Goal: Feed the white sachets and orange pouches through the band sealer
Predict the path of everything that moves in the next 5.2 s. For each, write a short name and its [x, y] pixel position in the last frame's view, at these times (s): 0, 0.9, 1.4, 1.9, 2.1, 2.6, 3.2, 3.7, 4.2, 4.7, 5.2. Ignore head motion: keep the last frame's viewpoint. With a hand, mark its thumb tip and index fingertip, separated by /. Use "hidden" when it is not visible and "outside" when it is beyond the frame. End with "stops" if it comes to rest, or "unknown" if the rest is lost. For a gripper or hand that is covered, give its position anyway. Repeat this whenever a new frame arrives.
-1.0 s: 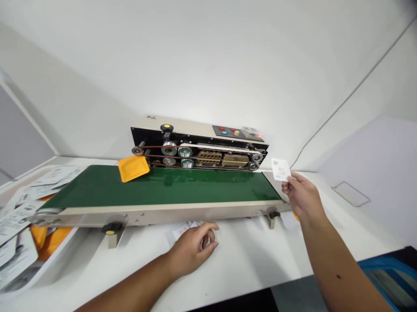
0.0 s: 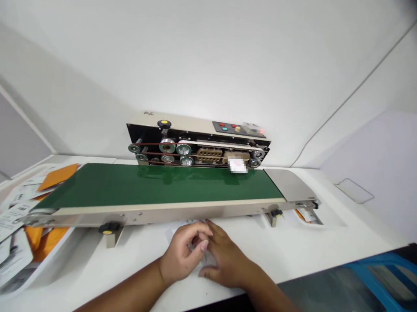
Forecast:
white sachet: [205, 260] [225, 229] [243, 221] [265, 164] [263, 167] [244, 166] stops
white sachet: hidden hidden hidden hidden hidden [208, 250] [219, 243] [224, 242] [222, 237] [219, 238] [221, 233]
left hand: [207, 241]/[210, 238] [209, 235]/[209, 216] [214, 245]/[217, 227] [213, 244]/[217, 229] [214, 245]/[218, 232] [215, 254]/[218, 248] [211, 239]/[214, 235] [214, 238]/[219, 226] [217, 240]/[218, 229] [216, 238]/[214, 228] [216, 237]/[209, 237]
right hand: [199, 280]/[194, 235] [227, 244]/[232, 219] [253, 219]/[248, 222] [271, 173]/[273, 172] [268, 173]/[268, 171] [230, 230]/[224, 223] [216, 239]/[214, 220] [223, 235]/[223, 224] [223, 232]/[218, 228] [227, 228]/[227, 229] [236, 223]/[230, 217]

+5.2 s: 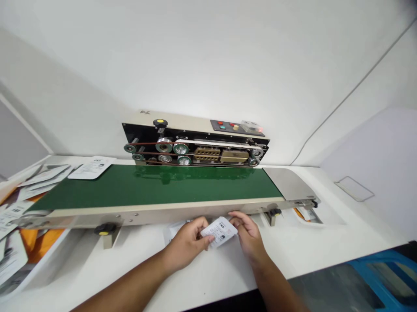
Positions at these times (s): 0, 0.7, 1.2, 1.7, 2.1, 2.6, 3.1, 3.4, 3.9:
white sachet: [219, 232] [276, 168] [256, 166] [235, 164] stops
white sachet: [174, 231] [174, 231] [174, 231] [177, 234] [200, 231] [223, 227] [256, 199] [266, 165] [247, 165]
left hand: [214, 237]/[206, 237] [212, 246]/[215, 241] [212, 247]/[212, 251] outside outside [212, 231]/[210, 234] [216, 249]/[217, 234] [214, 251]/[218, 238] [214, 248]/[216, 245]
right hand: [234, 223]/[229, 217] [280, 170]/[283, 165] [266, 166]/[268, 161] [187, 257]/[179, 246] [188, 267]/[180, 253] [224, 225]/[221, 223] [262, 199]/[257, 191] [270, 168]/[269, 166] [294, 225]/[302, 212]

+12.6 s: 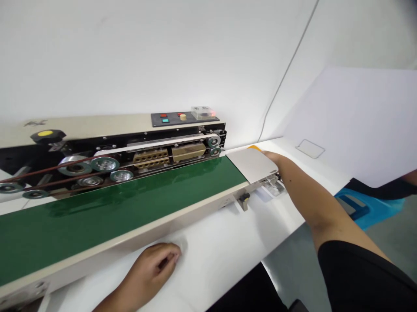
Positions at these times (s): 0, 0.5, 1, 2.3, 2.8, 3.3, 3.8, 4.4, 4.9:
orange pouch: [255, 148] [310, 122] [206, 250] [199, 248] [201, 261] [206, 264] [226, 155] outside outside
bunch of white sachets: hidden [286, 149] [199, 246] [203, 234] stops
left hand: [174, 255]/[176, 262] [175, 257]/[178, 263] [178, 291]/[166, 265] [173, 271]/[175, 275] [182, 274]/[190, 260] [181, 270]/[179, 261] [177, 269]/[180, 251] [186, 277]/[194, 254] [184, 263]/[190, 256]
right hand: [252, 156]/[253, 157] [284, 141]/[290, 131] [215, 256]/[215, 259] [197, 261]/[185, 250] [195, 257]/[191, 259] [199, 265]/[201, 269] [234, 153]/[235, 152] [225, 194]/[218, 190] [190, 271]/[184, 251]

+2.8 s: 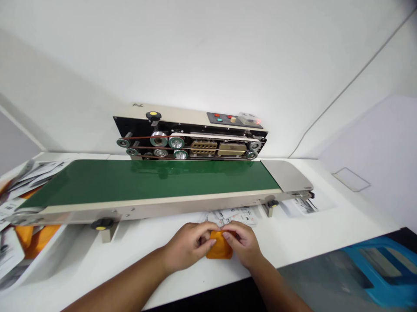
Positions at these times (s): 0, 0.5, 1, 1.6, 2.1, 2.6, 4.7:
orange pouch: [219, 245] [222, 249] [268, 157] [63, 165] stops
white sachet: hidden hidden hidden hidden [223, 230] [216, 223] [211, 224]
left hand: [213, 242]/[220, 234] [212, 238]/[212, 231] [210, 236]/[214, 223] [213, 247]/[222, 231] [213, 236]/[217, 232] [209, 227]/[213, 224] [207, 223]/[204, 219]
right hand: [224, 234]/[220, 234] [226, 241]/[226, 245] [273, 158]/[273, 157] [262, 189]/[258, 183] [220, 242]/[215, 225] [223, 227]/[216, 223] outside/[227, 218]

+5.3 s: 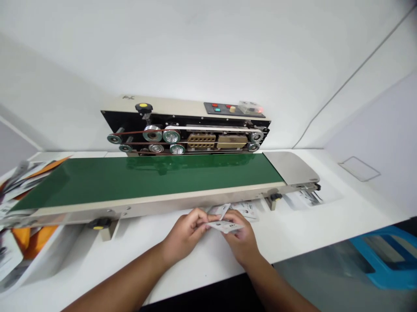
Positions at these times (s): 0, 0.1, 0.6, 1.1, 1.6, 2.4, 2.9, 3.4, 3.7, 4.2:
white sachet: [225, 226] [221, 214] [219, 236] [263, 190] [261, 147] [231, 151] stops
white sachet: hidden hidden hidden hidden hidden [221, 228] [217, 232] [221, 225] [219, 231] [249, 209]
left hand: [210, 223]/[205, 225] [211, 226]/[208, 225] [213, 230]/[215, 223] [215, 234]/[211, 222] [213, 234]/[213, 225] [211, 240]/[222, 226] [212, 238]/[220, 222] [209, 228]/[214, 230] [214, 232]/[217, 221] [213, 234]/[212, 222]
right hand: [221, 226]/[218, 220] [223, 222]/[219, 222] [227, 230]/[218, 227] [273, 191]/[271, 187] [266, 152]/[267, 149] [227, 232]/[217, 218] [214, 244]/[209, 212] [226, 224]/[220, 220] [224, 229]/[218, 219] [256, 201]/[254, 198]

